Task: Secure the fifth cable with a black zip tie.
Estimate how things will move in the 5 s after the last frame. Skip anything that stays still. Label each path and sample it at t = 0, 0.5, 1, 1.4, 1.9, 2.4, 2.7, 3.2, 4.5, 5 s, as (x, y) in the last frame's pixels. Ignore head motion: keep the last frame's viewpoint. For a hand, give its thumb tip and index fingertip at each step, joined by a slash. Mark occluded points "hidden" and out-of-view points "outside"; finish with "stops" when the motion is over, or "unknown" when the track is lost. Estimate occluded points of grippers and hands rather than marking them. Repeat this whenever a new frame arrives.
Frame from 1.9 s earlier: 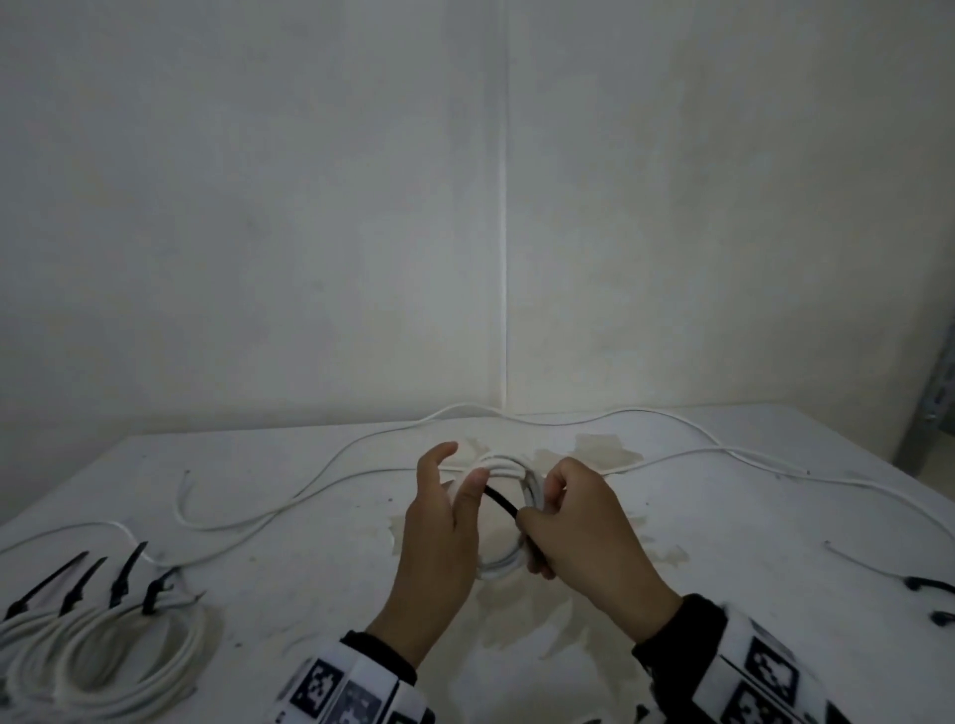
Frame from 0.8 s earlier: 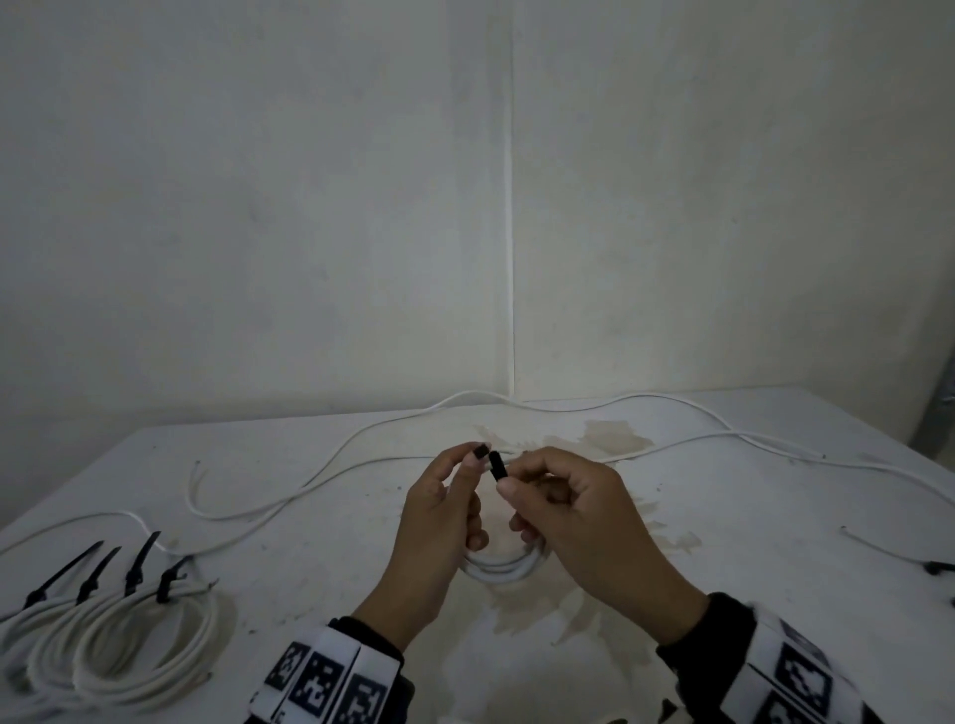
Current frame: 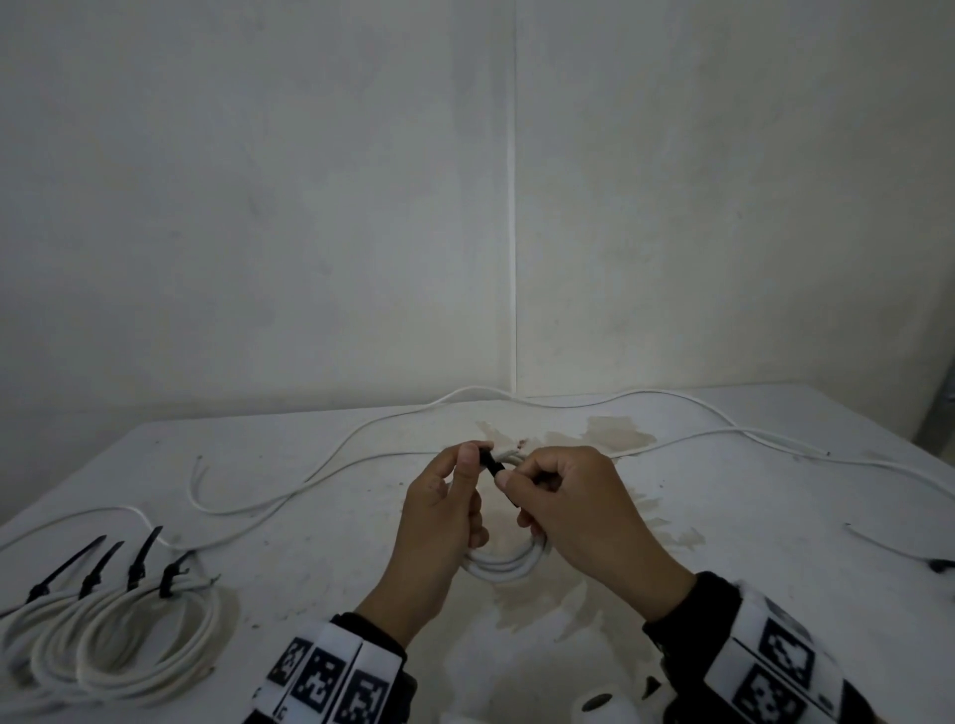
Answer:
coiled white cable: (501, 530) (496, 529) (500, 528) (491, 519) (479, 537) (488, 537) (487, 541) (509, 559) (479, 545) (429, 569)
black zip tie: (494, 464) (489, 464) (496, 462) (485, 447) (472, 456) (485, 451) (483, 459) (520, 456) (472, 421) (433, 440)
left hand: (470, 442)/(499, 448) (464, 438)/(495, 445) (477, 440)/(505, 446) (463, 427)/(494, 433) (460, 444)/(486, 453) (478, 448)/(494, 450) (475, 454)/(496, 462) (511, 469)/(523, 477) (469, 448)/(486, 477) (421, 461)/(441, 489)
right hand: (495, 469)/(507, 497) (486, 473)/(494, 496) (494, 461)/(508, 493) (485, 466)/(486, 468) (481, 484)/(480, 494) (496, 470)/(492, 486) (521, 429)/(513, 448) (510, 402)/(511, 435) (507, 435)/(469, 455) (442, 483)/(433, 485)

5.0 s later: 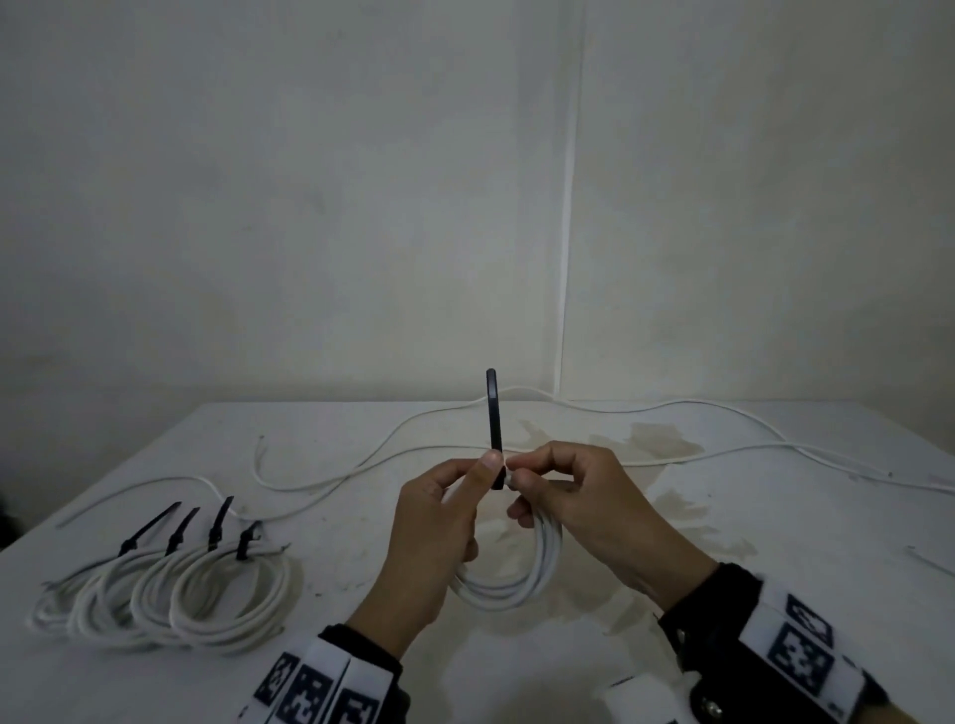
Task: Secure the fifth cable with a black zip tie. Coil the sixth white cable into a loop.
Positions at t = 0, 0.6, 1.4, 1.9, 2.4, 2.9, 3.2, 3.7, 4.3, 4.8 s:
coiled white cable: (506, 545) (413, 542) (274, 586) (288, 594) (244, 570) stops
black zip tie: (495, 431) (403, 444) (283, 501) (294, 519) (313, 490) stops
long white cable: (649, 463) (649, 463) (649, 463) (649, 463) (649, 463) (649, 463) (462, 356) (563, 313) (580, 251) (545, 247)
left hand: (491, 448)/(508, 476) (382, 513)/(405, 512) (248, 544)/(259, 574) (257, 554)/(260, 570) (330, 448)/(325, 440) (442, 438)/(440, 427) (459, 447)/(455, 428) (466, 434)/(456, 420) (458, 418)/(457, 432) (408, 344)/(430, 339)
right hand: (509, 471)/(501, 471) (442, 461)/(413, 468) (385, 506)/(391, 496) (440, 512)/(457, 502) (445, 493)/(465, 463) (490, 460)/(490, 444) (490, 423)/(495, 429) (603, 338)/(603, 347) (627, 308)/(618, 317) (603, 366)/(593, 357)

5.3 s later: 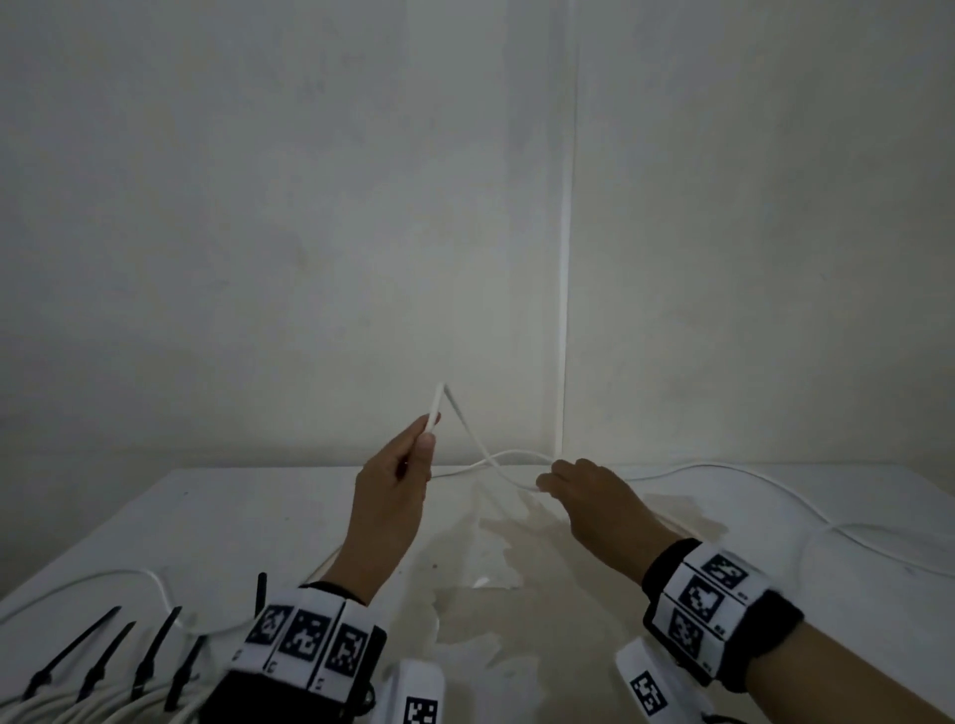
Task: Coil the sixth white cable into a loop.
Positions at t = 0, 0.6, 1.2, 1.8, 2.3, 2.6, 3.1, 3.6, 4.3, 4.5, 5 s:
long white cable: (500, 470) (465, 491) (487, 562) (484, 578) (478, 580) (499, 558) (503, 592) (493, 600) (524, 607) (533, 600) (529, 579)
left hand: (421, 429)/(435, 406) (446, 463)/(464, 487) (468, 480)/(488, 522) (463, 510)/(469, 525) (464, 507)/(466, 519) (412, 511)/(441, 531) (485, 576)/(466, 549) (446, 532)/(445, 553) (466, 537)/(495, 585) (464, 538)/(505, 593) (461, 496)/(495, 544)
right hand: (584, 530)/(556, 517) (489, 469)/(484, 481) (479, 485)/(485, 512) (489, 497)/(488, 536) (492, 497)/(488, 527) (521, 484)/(518, 511) (524, 501)/(525, 537) (508, 520)/(521, 556) (556, 510)/(558, 543) (563, 508)/(566, 539) (562, 504)/(562, 532)

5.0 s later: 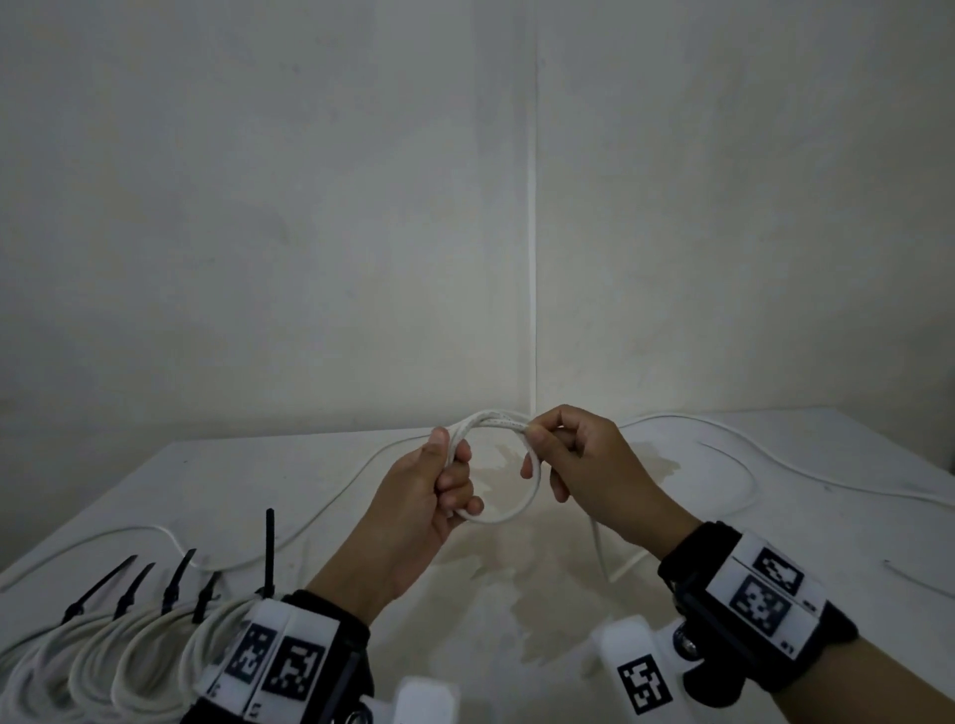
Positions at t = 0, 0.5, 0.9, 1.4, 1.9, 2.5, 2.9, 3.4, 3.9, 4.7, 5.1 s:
long white cable: (495, 467) (411, 449) (388, 452) (428, 486) (469, 520) (472, 527) (398, 458) (360, 448) (452, 475) (482, 536) (448, 485)
left hand: (441, 419)/(470, 452) (341, 417)/(368, 440) (319, 410)/(343, 436) (405, 451)/(429, 492) (447, 463)/(468, 511) (451, 462)/(458, 510) (344, 417)/(357, 446) (311, 411)/(322, 437) (426, 446)/(443, 487) (454, 467)/(485, 517) (402, 432)/(425, 469)
right hand: (525, 424)/(525, 446) (575, 438)/(573, 444) (534, 522)/(525, 514) (441, 514)/(432, 517) (462, 460)/(453, 451) (464, 452)/(468, 486) (522, 448)/(494, 446) (463, 551)/(463, 550) (433, 527)/(441, 539) (478, 451)/(475, 450) (506, 435)/(481, 433)

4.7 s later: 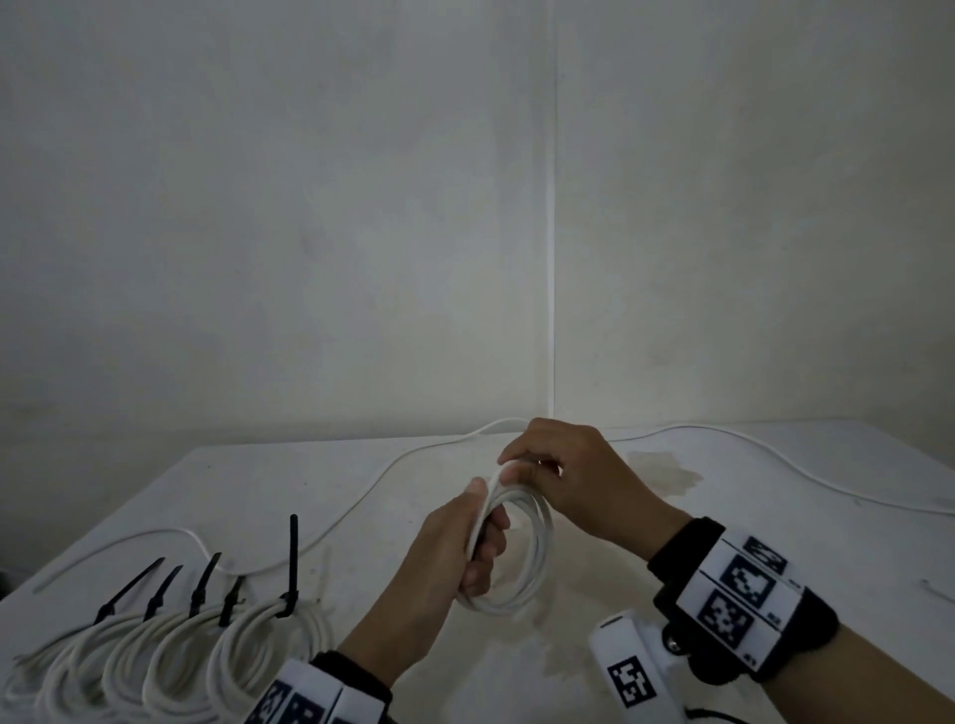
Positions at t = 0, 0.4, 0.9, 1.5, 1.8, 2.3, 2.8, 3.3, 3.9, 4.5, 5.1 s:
long white cable: (504, 546) (469, 495) (472, 486) (491, 489) (498, 484) (508, 498) (501, 503) (481, 480) (516, 495) (506, 530) (539, 564)
left hand: (475, 477)/(507, 528) (424, 441)/(448, 479) (418, 437)/(440, 470) (433, 435)/(456, 472) (442, 438)/(466, 475) (455, 449)/(477, 490) (455, 459)/(474, 498) (429, 425)/(452, 462) (464, 496)/(503, 506) (478, 469)/(468, 518) (497, 476)/(495, 539)
right hand: (499, 461)/(497, 460) (527, 445)/(502, 443) (519, 456)/(488, 469) (532, 454)/(511, 473) (513, 462)/(503, 469) (523, 479)/(506, 478) (508, 529)/(499, 487) (501, 513)/(497, 502) (540, 452)/(534, 479) (538, 465)/(505, 479) (536, 483)/(505, 488)

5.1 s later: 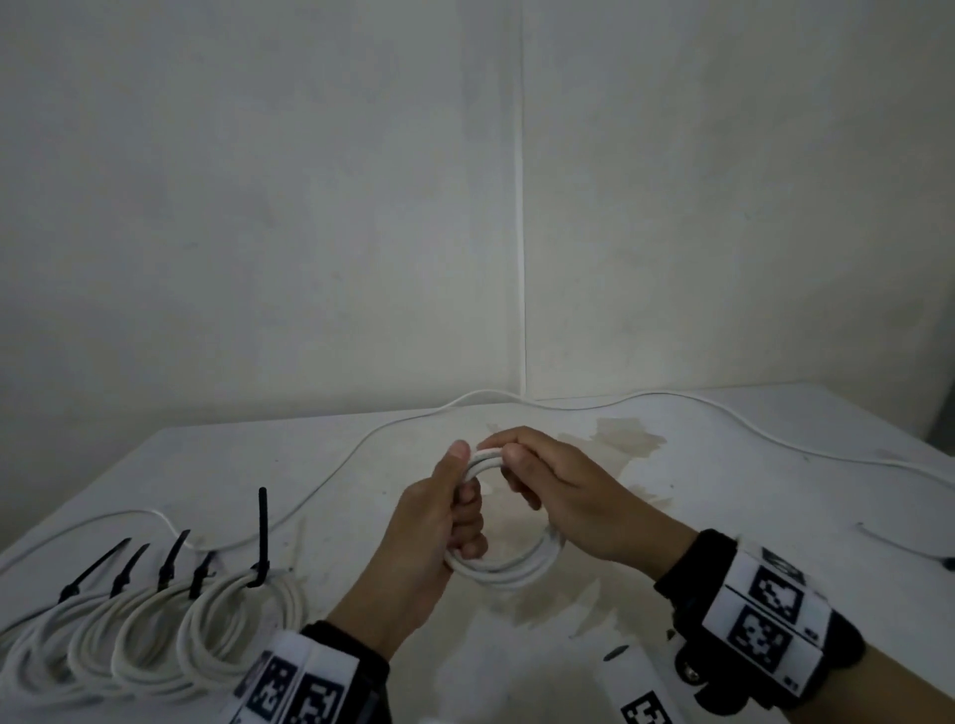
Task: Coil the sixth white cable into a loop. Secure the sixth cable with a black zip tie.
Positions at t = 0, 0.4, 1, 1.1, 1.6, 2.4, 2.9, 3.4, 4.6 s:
long white cable: (504, 519) (497, 509) (509, 505) (513, 511) (524, 528) (562, 521) (662, 529) (739, 542) (625, 526)
black zip tie: (949, 563) (949, 563) (949, 563) (949, 563) (949, 563) (949, 563) (949, 563) outside (804, 540)
left hand: (464, 438)/(461, 497) (454, 438)/(449, 493) (462, 437)/(464, 497) (463, 444)/(467, 502) (478, 471)/(510, 518) (525, 451)/(530, 506) (626, 457)/(621, 505) (703, 469)/(704, 513) (585, 460)/(591, 505)
right hand: (501, 443)/(472, 450) (510, 464)/(487, 439) (523, 432)/(492, 437) (528, 431)/(492, 443) (516, 448)/(506, 475) (582, 444)/(582, 480) (727, 472)/(698, 482) outside (728, 498)/(721, 493)

